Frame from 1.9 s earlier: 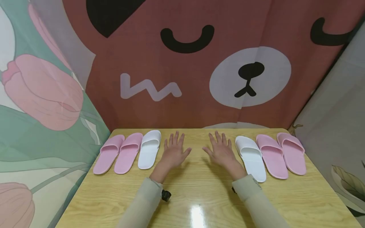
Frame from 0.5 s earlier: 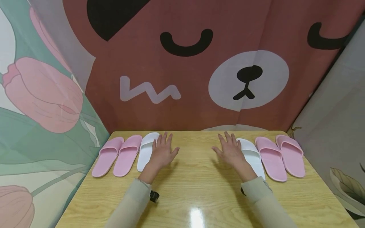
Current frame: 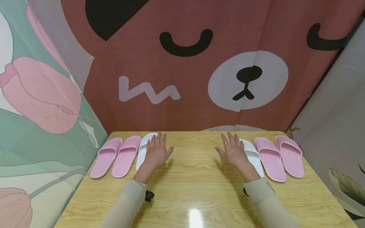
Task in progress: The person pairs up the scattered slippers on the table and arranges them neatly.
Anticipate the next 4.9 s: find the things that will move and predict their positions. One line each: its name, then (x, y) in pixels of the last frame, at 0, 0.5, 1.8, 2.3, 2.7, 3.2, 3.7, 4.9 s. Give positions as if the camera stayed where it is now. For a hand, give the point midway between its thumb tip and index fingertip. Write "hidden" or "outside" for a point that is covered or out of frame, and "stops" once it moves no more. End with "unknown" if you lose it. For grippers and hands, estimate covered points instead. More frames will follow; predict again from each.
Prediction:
white slipper: (144, 151) (144, 151) (149, 153) (150, 153) (150, 152) (150, 152) (151, 153) (152, 155)
left hand: (170, 140) (164, 140) (159, 138) (158, 137) (158, 137) (157, 138) (158, 138) (158, 141)
right hand: (221, 141) (224, 140) (235, 143) (239, 144) stops

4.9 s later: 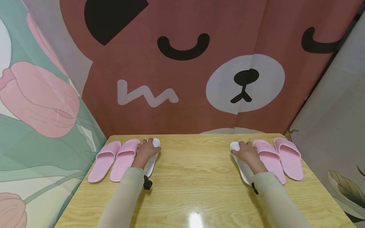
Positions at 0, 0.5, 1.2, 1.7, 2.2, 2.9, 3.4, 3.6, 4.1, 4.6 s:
white slipper: (150, 158) (151, 157) (153, 158) (154, 157) (157, 157) (161, 157) (162, 157) (163, 157) (167, 157) (171, 157)
white slipper: (244, 163) (242, 161) (240, 159) (238, 158) (235, 157) (232, 156) (229, 156) (228, 155) (224, 154) (221, 154)
left hand: (157, 144) (157, 142) (159, 141) (161, 141) (164, 141) (168, 140) (169, 141) (170, 140) (174, 140) (177, 140)
right hand: (238, 147) (237, 145) (234, 143) (232, 142) (229, 141) (227, 140) (224, 139) (223, 139) (218, 138) (216, 138)

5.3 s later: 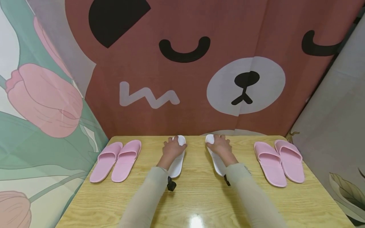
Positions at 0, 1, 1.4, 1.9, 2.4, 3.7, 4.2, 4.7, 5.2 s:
white slipper: (177, 157) (181, 157) (183, 157) stops
white slipper: (217, 155) (212, 155) (209, 156) stops
left hand: (183, 141) (187, 141) (189, 141) (189, 140) (189, 140) (188, 138) (184, 136) (179, 136) (172, 136)
right hand: (212, 140) (208, 140) (206, 140) (205, 141) (203, 142) (204, 139) (207, 136) (211, 136) (216, 135)

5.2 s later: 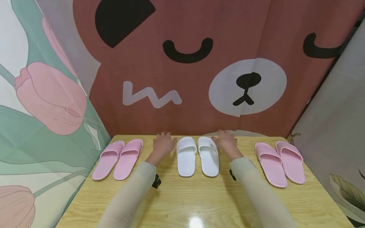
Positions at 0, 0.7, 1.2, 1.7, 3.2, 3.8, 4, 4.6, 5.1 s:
left hand: (174, 136) (163, 137) (155, 139) (150, 139) (140, 142) (139, 143) (138, 144) stops
right hand: (218, 135) (222, 134) (226, 134) (234, 135) (252, 144) (257, 146) (259, 147) (263, 149) (264, 149)

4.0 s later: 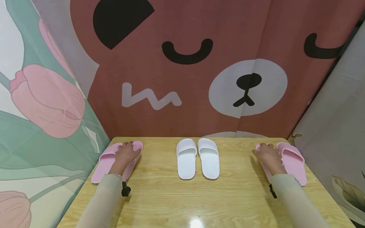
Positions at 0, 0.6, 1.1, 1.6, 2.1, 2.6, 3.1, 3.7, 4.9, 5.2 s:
pink slipper: (270, 166) (270, 165) (270, 166) (270, 165) (269, 165) (269, 165) (268, 165) (267, 163) (262, 158) (261, 158)
right hand: (260, 149) (264, 150) (265, 150) (263, 150) (263, 150) (263, 150) (262, 149) (262, 147) (256, 141) (255, 141)

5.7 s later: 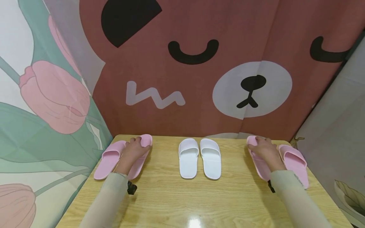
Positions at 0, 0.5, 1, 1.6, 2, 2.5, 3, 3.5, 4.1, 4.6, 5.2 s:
pink slipper: (137, 157) (139, 157) (141, 156) (143, 155) (144, 155) (146, 155) (148, 154) (148, 155) (151, 154) stops
pink slipper: (261, 158) (257, 158) (254, 156) (249, 155) (245, 154) (242, 153) (238, 153) (234, 152) (228, 151) (224, 150) (218, 150)
left hand: (146, 142) (148, 141) (149, 141) (152, 140) (152, 140) (155, 140) (156, 139) (157, 139) (159, 138) stops
right hand: (255, 141) (251, 140) (247, 139) (242, 138) (239, 137) (236, 136) (231, 135) (227, 135) (221, 135) (217, 134) (212, 133)

